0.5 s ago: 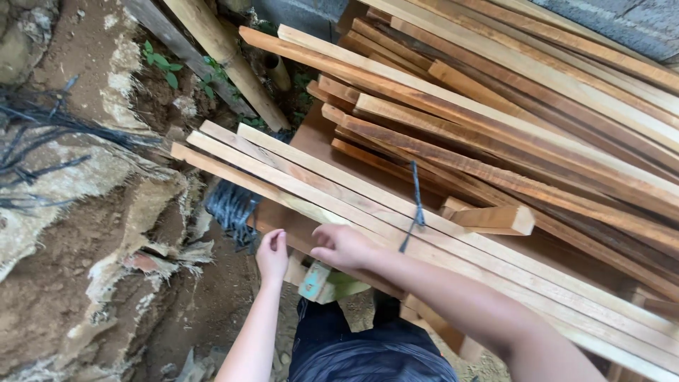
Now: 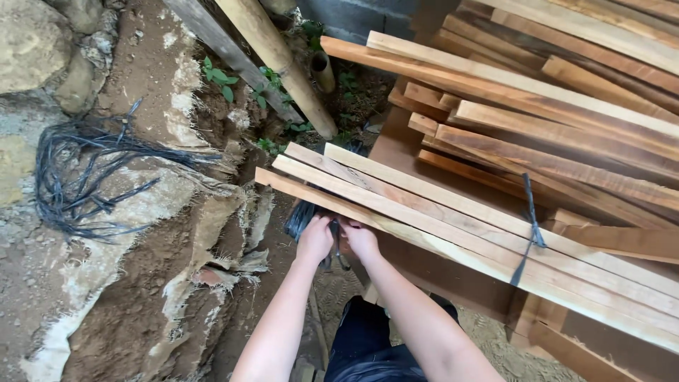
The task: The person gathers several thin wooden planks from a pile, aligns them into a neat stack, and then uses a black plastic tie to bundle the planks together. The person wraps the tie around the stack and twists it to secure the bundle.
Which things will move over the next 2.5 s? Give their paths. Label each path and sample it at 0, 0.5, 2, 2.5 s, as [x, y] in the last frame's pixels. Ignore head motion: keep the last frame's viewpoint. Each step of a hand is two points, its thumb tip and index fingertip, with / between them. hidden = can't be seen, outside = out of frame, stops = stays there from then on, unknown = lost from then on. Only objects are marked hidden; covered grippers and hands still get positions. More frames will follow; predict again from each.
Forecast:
black plastic tie: hidden hidden [655, 298] outside
left hand: [325, 225]/[330, 218] [330, 232]/[333, 221] [554, 290]/[545, 245] [674, 316]/[650, 265]
right hand: [340, 219]/[341, 223] [349, 222]/[347, 225] outside outside

